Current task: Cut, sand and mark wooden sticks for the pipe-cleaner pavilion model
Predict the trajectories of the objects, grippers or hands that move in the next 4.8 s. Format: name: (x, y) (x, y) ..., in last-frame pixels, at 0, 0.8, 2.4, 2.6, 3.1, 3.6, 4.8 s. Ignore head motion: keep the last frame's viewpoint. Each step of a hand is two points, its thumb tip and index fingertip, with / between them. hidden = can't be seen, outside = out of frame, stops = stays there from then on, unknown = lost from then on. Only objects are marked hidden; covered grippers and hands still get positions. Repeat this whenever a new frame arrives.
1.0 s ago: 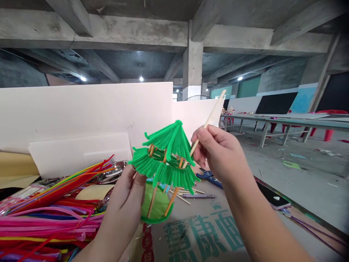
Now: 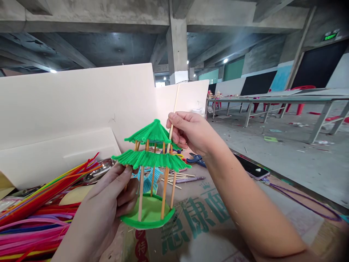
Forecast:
green pipe-cleaner pavilion: (151, 175) (148, 178) (133, 148) stops
long wooden stick: (173, 120) (166, 132) (183, 181) (168, 204) (194, 206) (186, 195) (195, 202)
light blue pipe-cleaner pavilion: (149, 179) (149, 179) (149, 179) (149, 179) (149, 179) (149, 179) (131, 171)
left hand: (138, 169)/(129, 176) (140, 176)/(127, 189) (122, 165)/(123, 162) (158, 210)/(159, 210) (164, 221)/(166, 233) (161, 214)/(164, 224) (163, 221)/(167, 225)
right hand: (166, 111)/(170, 126) (158, 119)/(163, 131) (184, 178)/(182, 183) (177, 197)/(174, 202) (181, 164)/(178, 164) unknown

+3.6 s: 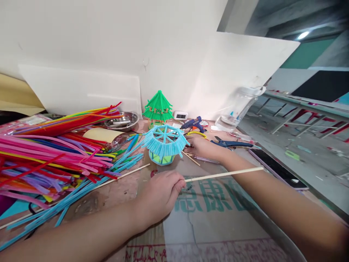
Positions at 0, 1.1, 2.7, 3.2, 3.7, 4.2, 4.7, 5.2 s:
long wooden stick: (218, 175) (238, 188) (210, 162) (197, 151) (195, 151) (202, 154) (181, 102) (186, 99)
light blue pipe-cleaner pavilion: (163, 144) (172, 128) (156, 144) (156, 144) (156, 144) (156, 144) (158, 136) (172, 143)
left hand: (183, 181)/(183, 190) (187, 189)/(188, 193) (180, 174)/(181, 185) (177, 167)/(179, 175) (179, 172)/(183, 179) (181, 173)/(183, 181) (164, 156)/(162, 152) (166, 156)/(167, 157)

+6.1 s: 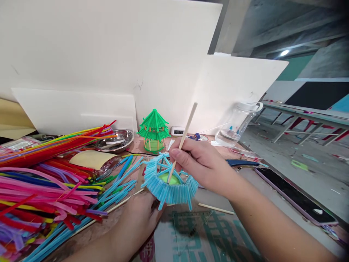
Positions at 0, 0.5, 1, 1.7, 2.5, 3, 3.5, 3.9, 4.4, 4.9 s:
long wooden stick: (182, 143) (181, 145) (179, 144) (172, 140) (177, 137) (187, 132) (177, 139) (176, 138) (176, 136) (174, 139)
light blue pipe-cleaner pavilion: (169, 180) (170, 181) (169, 181) (165, 172) (166, 171) (167, 175) (169, 181) stops
left hand: (162, 200)/(171, 191) (163, 197)/(172, 189) (164, 197)/(169, 193) (162, 189)/(160, 191) (163, 190)/(161, 191) (145, 185)/(146, 191) (165, 172)/(168, 171) (167, 172)/(168, 173) (168, 171)/(167, 170) (159, 176)/(165, 173)
right hand: (170, 150)/(172, 164) (168, 154)/(170, 165) (167, 154)/(169, 165) (163, 151)/(167, 162) (164, 147)/(168, 158) (174, 136)/(177, 149) (167, 145)/(171, 158) (165, 149)/(170, 160) (166, 143)/(172, 156) (164, 147)/(171, 156)

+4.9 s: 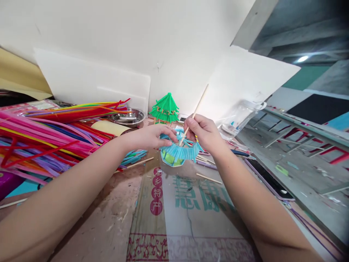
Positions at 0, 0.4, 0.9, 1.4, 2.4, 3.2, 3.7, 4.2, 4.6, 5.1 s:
long wooden stick: (194, 114) (198, 113) (194, 111) (195, 112) (224, 148) (205, 153) (203, 151) (226, 151) (240, 165) (292, 186)
light blue pipe-cleaner pavilion: (179, 149) (179, 144) (180, 143) (182, 144) stops
dark blue cutting pliers: (240, 153) (240, 153) (240, 153) (240, 153) (240, 153) (233, 158) (233, 147) (256, 207) (262, 217) (246, 210)
left hand: (173, 145)/(177, 144) (176, 140)/(178, 141) (177, 138)/(177, 139) (183, 135)/(184, 134) (207, 171)/(205, 176) (188, 174)/(187, 175) (189, 171)/(187, 176) (203, 173)/(193, 184) (210, 188)/(203, 201) (203, 194)/(207, 202)
right hand: (187, 118)/(186, 129) (191, 115)/(190, 126) (187, 116)/(187, 127) (188, 117)/(189, 129) (210, 144)/(207, 139) (229, 165)/(231, 149) (234, 155)/(233, 146) (223, 200)/(209, 183) (242, 219)/(221, 211) (218, 204)/(217, 175)

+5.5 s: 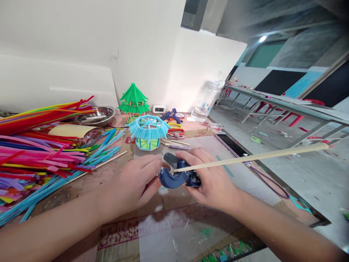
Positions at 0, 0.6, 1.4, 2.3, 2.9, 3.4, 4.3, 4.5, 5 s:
long wooden stick: (243, 159) (232, 129) (180, 181) (184, 145) (189, 151) (189, 151) (182, 126) (164, 104) (200, 114)
dark blue cutting pliers: (180, 175) (191, 163) (167, 149) (201, 141) stops
red and yellow scissors: (174, 130) (174, 130) (174, 130) (174, 130) (174, 130) (181, 123) (198, 105) (204, 132) (200, 148)
left hand: (159, 175)/(165, 177) (153, 156)/(159, 162) (154, 148)/(158, 139) (158, 159)/(157, 169) (159, 163)/(159, 172) (159, 164)/(160, 172) (154, 151)/(154, 161) (146, 135)/(146, 147) (168, 141)/(164, 157)
right hand: (184, 179)/(174, 156) (191, 164)/(187, 149) (153, 162)/(160, 153) (186, 131)/(188, 125) (176, 133)/(165, 123) unknown

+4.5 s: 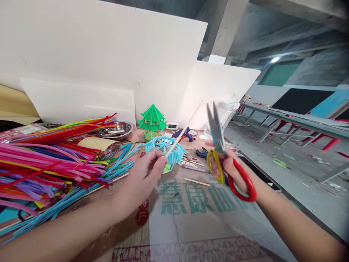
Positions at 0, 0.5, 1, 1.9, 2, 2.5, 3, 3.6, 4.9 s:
long wooden stick: (184, 130) (220, 143) (219, 150) (221, 147) (218, 147) (218, 151) (217, 155) stops
red and yellow scissors: (224, 159) (219, 176) (213, 200) (213, 196) (214, 192) (213, 199) stops
left hand: (166, 157)/(164, 169) (187, 166)/(183, 182) (188, 172)/(182, 185) (189, 176)/(182, 180) (188, 174)/(180, 176) (186, 175)/(179, 180) (185, 177)/(181, 183) stops

